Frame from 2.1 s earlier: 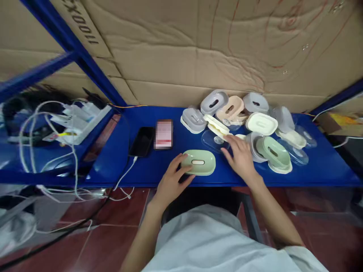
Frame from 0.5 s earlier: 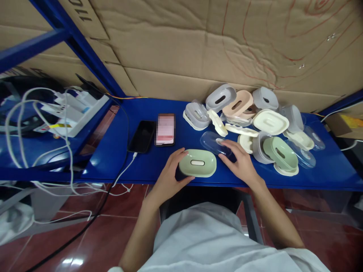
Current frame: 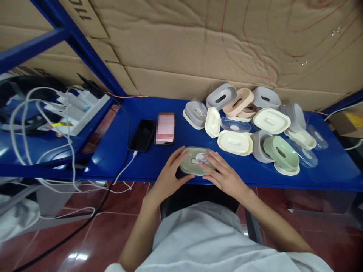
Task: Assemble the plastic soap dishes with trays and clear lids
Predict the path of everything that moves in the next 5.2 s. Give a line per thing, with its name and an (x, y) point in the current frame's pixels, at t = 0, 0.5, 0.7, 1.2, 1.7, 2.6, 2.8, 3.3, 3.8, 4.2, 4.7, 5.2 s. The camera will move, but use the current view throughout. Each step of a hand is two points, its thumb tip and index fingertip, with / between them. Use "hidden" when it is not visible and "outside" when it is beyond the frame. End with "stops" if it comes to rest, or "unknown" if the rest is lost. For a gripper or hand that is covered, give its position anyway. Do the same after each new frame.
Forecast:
green soap dish: (197, 161) (197, 163) (197, 162) (197, 160) (198, 159) (139, 106) (142, 106) (151, 105) stops
clear lid with sticker: (199, 159) (199, 161) (199, 160) (199, 159) (201, 156) (138, 100) (140, 101) (150, 100) stops
cream tray: (235, 143) (235, 143) (235, 143) (235, 143) (235, 143) (233, 148) (223, 156) (223, 162) stops
cream tray: (213, 122) (213, 122) (213, 122) (213, 122) (213, 122) (213, 122) (213, 122) (214, 122) (224, 133) (208, 166) (200, 180) hidden
gray soap dish: (196, 113) (196, 113) (196, 113) (196, 113) (196, 113) (196, 113) (196, 113) (196, 113) (198, 114) (205, 115) (190, 159) (201, 163)
left hand: (192, 174)/(191, 152) (194, 176)/(190, 156) (194, 176)/(190, 158) (193, 173)/(188, 156) (194, 174)/(189, 156) (145, 117)/(123, 103) (148, 116)/(130, 104) (155, 113)/(140, 103) (188, 121)/(196, 117) (202, 125)/(204, 119) (185, 174)/(196, 170) (195, 177)/(207, 176)
right hand: (204, 177)/(198, 163) (206, 177)/(198, 165) (207, 177)/(199, 167) (208, 172)/(198, 161) (208, 173)/(199, 159) (220, 155)/(221, 145) (214, 165)/(211, 156) (205, 134)/(211, 117) (231, 147)/(226, 140) (218, 179)/(210, 175) (208, 188)/(200, 185) (224, 168)/(220, 153)

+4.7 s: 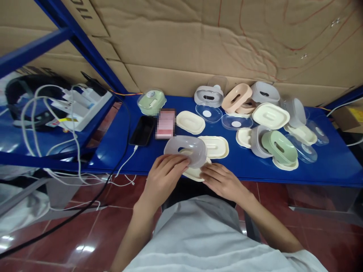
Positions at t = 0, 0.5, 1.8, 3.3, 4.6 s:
gray soap dish: (185, 151) (197, 156) (195, 160) (202, 161) (183, 127)
clear lid with sticker: (237, 122) (237, 122) (237, 122) (202, 157) (183, 123)
left hand: (182, 166)/(192, 163) (192, 171)/(204, 170) (188, 172)/(190, 163) (198, 173)/(196, 149) (182, 141)/(168, 120)
right hand: (205, 182)/(198, 178) (221, 162)/(217, 147) (211, 167)/(207, 150) (198, 151)/(195, 146) (215, 165)/(225, 141)

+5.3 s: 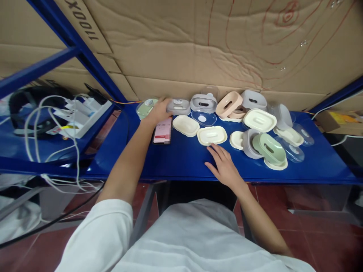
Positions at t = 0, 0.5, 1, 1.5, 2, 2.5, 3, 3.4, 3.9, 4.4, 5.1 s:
cream tray: (212, 135) (215, 136) (217, 133) (217, 133) (217, 133) (217, 133) (217, 133) (217, 133) (217, 133) (218, 133) (198, 135)
cream tray: (186, 125) (186, 135) (197, 154) (194, 164) hidden hidden hidden hidden hidden hidden hidden
peach soap dish: (229, 104) (229, 104) (228, 105) (201, 150) (198, 155) (193, 157) (193, 157) (193, 156) (192, 157) (170, 105) (173, 100)
clear lid with sticker: (204, 117) (204, 117) (204, 117) (204, 117) (204, 117) (198, 118) (194, 145) (192, 152) (192, 153) (168, 100) (172, 95)
left hand: (172, 113)/(172, 100) (187, 148)/(195, 143) (187, 165)/(193, 160) (190, 167)/(195, 155) (190, 167)/(193, 163) (189, 169)/(185, 164) (189, 169)/(186, 146) (188, 169)/(185, 157) (189, 168)/(187, 150) (169, 116)/(161, 100) (189, 128)/(191, 118)
right hand: (207, 164)/(206, 147) (217, 151)/(215, 142) (230, 110)/(224, 109) (203, 167)/(194, 161) (201, 170)/(189, 165) (200, 119)/(199, 122) (199, 145)/(198, 137) (197, 169)/(190, 154) (195, 170)/(186, 155) (209, 150)/(210, 136) (212, 109)/(212, 95)

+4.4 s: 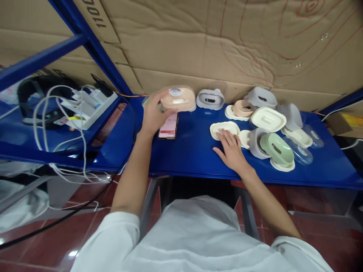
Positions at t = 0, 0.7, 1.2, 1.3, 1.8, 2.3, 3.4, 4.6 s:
cream tray: (225, 131) (204, 132) (202, 148) (201, 152) (201, 155) (199, 162) hidden hidden
gray soap dish: (210, 99) (209, 100) (212, 124) (217, 131) (218, 142) (200, 151) (196, 153) (209, 117)
clear lid with sticker: hidden hidden (217, 93) (217, 93) (217, 93) (217, 93) (218, 132) (211, 114)
left hand: (176, 111)/(169, 94) (196, 125)/(198, 114) (202, 140)/(201, 140) (201, 139)/(201, 139) (191, 166)/(195, 151) (193, 164)/(198, 158) (191, 164)/(191, 158) (189, 159)/(189, 146)
right hand: (215, 148)/(217, 133) (219, 106)/(221, 91) (224, 131)/(222, 121) (228, 140)/(227, 128) (224, 157)/(218, 149) (209, 168)/(200, 161) (215, 143)/(219, 134) (215, 127)/(211, 118)

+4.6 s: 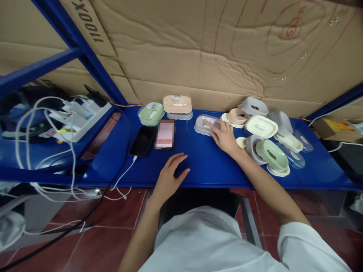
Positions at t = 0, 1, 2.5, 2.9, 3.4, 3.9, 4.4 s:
gray soap dish: (207, 125) (207, 115) stops
clear lid with sticker: (208, 122) (209, 111) stops
cream tray: (241, 143) (204, 153) hidden hidden hidden hidden hidden
gray soap dish: (253, 149) (250, 148) (201, 159) (201, 158) (203, 161) (203, 161) (206, 144)
green soap dish: (272, 154) (272, 154) (232, 148) stops
clear lid with sticker: (296, 159) (296, 159) (296, 159) (290, 152) (214, 158) (204, 158) (207, 142)
left hand: (188, 168)/(188, 155) (197, 171)/(199, 164) (194, 169)/(196, 165) (194, 169)/(196, 165) (195, 172)/(192, 152) (195, 172)/(193, 157) (191, 168)/(182, 149)
right hand: (212, 135)/(208, 126) (240, 160)/(244, 149) (230, 159)/(229, 146) (286, 157)/(298, 151) (220, 169)/(220, 155) (207, 175)/(203, 160) (215, 155)/(214, 139)

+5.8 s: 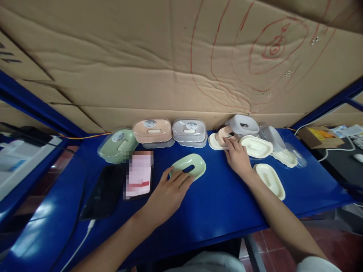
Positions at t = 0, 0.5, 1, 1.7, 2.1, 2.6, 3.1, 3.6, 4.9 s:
green soap dish: (188, 168) (186, 171) (190, 177) (199, 171) (195, 173) (189, 175) (186, 178) (185, 178) (182, 185)
peach soap dish: (227, 136) (221, 146) (221, 143) stops
cream tray: (216, 143) (214, 157) (211, 155) (201, 179) hidden hidden hidden hidden hidden
clear lid with sticker: hidden hidden (253, 161) (253, 161) (253, 161) (240, 157) (224, 151) (193, 170) (191, 169)
left hand: (183, 185)/(196, 179) (184, 182)/(187, 181) (185, 180)/(188, 176) (194, 187)/(198, 176) (191, 186)/(196, 179) (190, 189)/(195, 180) (189, 188)/(190, 183) (188, 185)/(191, 169) (191, 187)/(187, 171)
right hand: (226, 149)/(224, 138) (220, 152)/(218, 150) (217, 167)/(214, 163) (210, 180)/(202, 169) (209, 179)/(199, 170) (238, 159)/(243, 154) (245, 153)/(243, 142) (213, 172)/(208, 158) (203, 186)/(192, 173)

